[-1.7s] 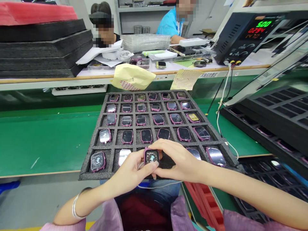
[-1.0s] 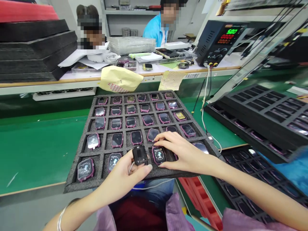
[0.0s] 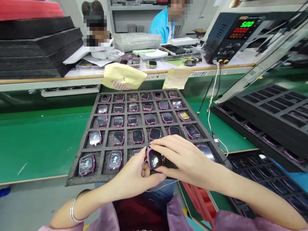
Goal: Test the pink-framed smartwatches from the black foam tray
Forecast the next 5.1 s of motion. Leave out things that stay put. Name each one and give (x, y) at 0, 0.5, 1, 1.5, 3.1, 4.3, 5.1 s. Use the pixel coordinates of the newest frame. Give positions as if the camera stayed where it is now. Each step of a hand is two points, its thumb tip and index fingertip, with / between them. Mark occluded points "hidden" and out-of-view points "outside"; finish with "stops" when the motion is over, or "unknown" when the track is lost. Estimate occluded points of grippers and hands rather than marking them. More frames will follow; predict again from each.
pink-framed smartwatch: (155, 158) (157, 157) (155, 157) (154, 157) (184, 156) stops
pink-framed smartwatch: (205, 152) (205, 152) (205, 152) (205, 152) hidden (155, 160) (151, 161)
black charging pad with white cable: (147, 156) (149, 158) hidden hidden (156, 155) (145, 157) hidden
left hand: (166, 174)/(162, 152) (164, 166)/(165, 159) (161, 160)/(162, 158) (162, 161)/(161, 162) (168, 176)/(164, 162) (156, 169)/(153, 162) (161, 167)/(160, 161)
right hand: (158, 162)/(150, 150) (165, 163)/(152, 152) (160, 162)/(149, 149) (155, 166)/(148, 152) unknown

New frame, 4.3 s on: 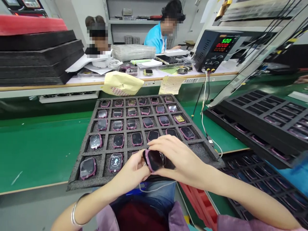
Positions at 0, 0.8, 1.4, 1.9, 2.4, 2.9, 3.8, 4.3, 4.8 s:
pink-framed smartwatch: (88, 168) (88, 168) (88, 168) (88, 168) (88, 168) (90, 164) (93, 145) (98, 150) (97, 154)
pink-framed smartwatch: (116, 162) (116, 162) (116, 162) (116, 162) (116, 162) (116, 162) (124, 136) (115, 144) (113, 146)
pink-framed smartwatch: (154, 160) (151, 161) (154, 160) (195, 150) stops
black charging pad with white cable: (145, 157) hidden hidden (151, 156) (230, 138) hidden hidden hidden hidden
left hand: (156, 168)/(153, 162) (161, 165)/(159, 161) (163, 168)/(162, 163) (155, 161)/(159, 164) (142, 196)/(142, 167) (89, 160)/(87, 162) (92, 135)/(100, 138) (106, 152)/(104, 145) (103, 155)/(102, 144)
right hand: (155, 169)/(152, 152) (148, 170)/(147, 156) (153, 170)/(153, 154) (196, 167)/(190, 147) (265, 148)/(236, 153) (175, 122)/(169, 123) (105, 147)/(114, 141) (109, 155)/(108, 137) (109, 149)/(104, 137)

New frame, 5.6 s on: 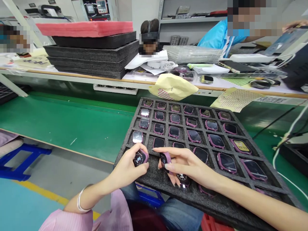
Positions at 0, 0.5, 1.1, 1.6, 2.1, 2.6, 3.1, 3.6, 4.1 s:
pink-framed smartwatch: (140, 158) (140, 157) (138, 156) (143, 152) (143, 154) (140, 160) (140, 161) (140, 161) (143, 160)
pink-framed smartwatch: (165, 161) (167, 161) (171, 162) (166, 157) (166, 159) (164, 163) (164, 166) (166, 166) (167, 164)
left hand: (146, 162)/(146, 157) (146, 161)/(145, 156) (146, 160)/(143, 155) (148, 156)/(150, 143) (147, 161)/(150, 145) (146, 165)/(145, 158) (147, 165)/(145, 160) (148, 165)/(145, 160) (150, 166)/(148, 160)
right hand: (164, 165)/(151, 149) (167, 165)/(153, 150) (172, 167)/(156, 148) (169, 163)/(154, 145) (169, 166)/(155, 142) (165, 167)/(152, 151) (165, 169)/(152, 153) (166, 169)/(153, 154) (167, 169)/(154, 151)

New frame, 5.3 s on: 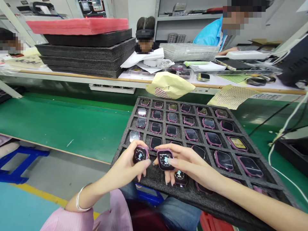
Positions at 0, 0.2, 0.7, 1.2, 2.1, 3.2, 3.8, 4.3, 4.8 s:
pink-framed smartwatch: (141, 154) (141, 153) (142, 156) (140, 157) (129, 162) (132, 166) stops
pink-framed smartwatch: (166, 160) (164, 158) (164, 159) (165, 160) (150, 170) stops
pink-framed smartwatch: (180, 176) (180, 176) (180, 176) (180, 176) (180, 176) (213, 173) (203, 184) stops
pink-framed smartwatch: (203, 188) (203, 188) (203, 188) (203, 185) (202, 181) (241, 176) (255, 189) (244, 187) (246, 192)
left hand: (150, 159)/(148, 151) (141, 155)/(147, 143) (143, 160)/(149, 146) (145, 159)/(149, 147) (131, 168)/(135, 150) (205, 162)/(195, 150) (200, 185)/(200, 171) (200, 184)/(197, 165) (199, 185)/(200, 171)
right hand: (166, 159)/(155, 148) (164, 162)/(155, 145) (164, 163)/(155, 146) (162, 161)/(155, 148) (199, 167)/(194, 166) (229, 171)/(205, 149) (245, 187)/(213, 161) (240, 186)/(211, 161) (240, 193)/(208, 165)

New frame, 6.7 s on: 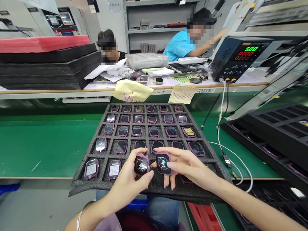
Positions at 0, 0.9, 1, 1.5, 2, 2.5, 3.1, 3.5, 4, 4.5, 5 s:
pink-framed smartwatch: (141, 164) (144, 166) (145, 166) (144, 168) (144, 167) (134, 174) stops
pink-framed smartwatch: (164, 162) (166, 163) (166, 164) (163, 165) (160, 176) stops
pink-framed smartwatch: (186, 176) (186, 176) (186, 176) (186, 176) (186, 176) (186, 176) (195, 176) (193, 172) (191, 175) stops
pink-framed smartwatch: hidden hidden hidden hidden (206, 178) (207, 177) (221, 181) (216, 164) (216, 167) (220, 173) (225, 171)
left hand: (150, 168)/(148, 151) (145, 168)/(150, 152) (146, 168)/(151, 152) (149, 165)/(152, 155) (147, 170)/(147, 151) (177, 176)/(173, 163) (202, 177)/(200, 177) (208, 171)/(196, 155) (200, 176)/(192, 157) (200, 177)/(197, 161) (198, 177)/(195, 162)
right hand: (168, 164)/(154, 149) (165, 163)/(156, 149) (164, 162)/(156, 150) (162, 176)/(153, 151) (189, 162)/(184, 160) (206, 173)/(202, 164) (212, 185)/(210, 179) (225, 163)/(202, 145) (224, 168)/(206, 151) (225, 173)/(211, 156) (231, 174)/(214, 157)

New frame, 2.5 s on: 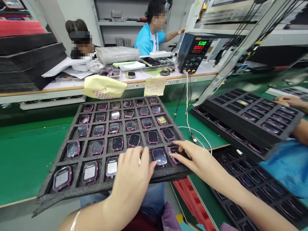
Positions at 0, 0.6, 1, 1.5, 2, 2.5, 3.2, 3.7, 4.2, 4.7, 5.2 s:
pink-framed smartwatch: (159, 157) (162, 156) (161, 152) (161, 156) (162, 157) (161, 156) (161, 159) (162, 155) (166, 154) (167, 155) (164, 161)
pink-framed smartwatch: (175, 155) (183, 155) (179, 142) (180, 144) (182, 148) (185, 146) (185, 147) (182, 147) (185, 148) (186, 149) (185, 151)
left hand: (150, 160)/(147, 150) (168, 155)/(167, 156) (173, 149)/(165, 138) (170, 155)/(163, 141) (169, 156)/(167, 143) (168, 156)/(165, 144) (167, 158)/(166, 146) (170, 157)/(163, 142) (169, 154)/(166, 141) (174, 157)/(169, 144) (171, 163)/(170, 151)
right hand: (173, 152)/(172, 145) (177, 160)/(176, 156) (184, 140)/(169, 129) (184, 144)/(173, 133) (185, 148)/(176, 137) (189, 147)/(178, 136) (188, 147)/(178, 137) (187, 146)/(173, 133) (187, 150)/(177, 134) (188, 150)/(178, 136) (187, 156)/(176, 141)

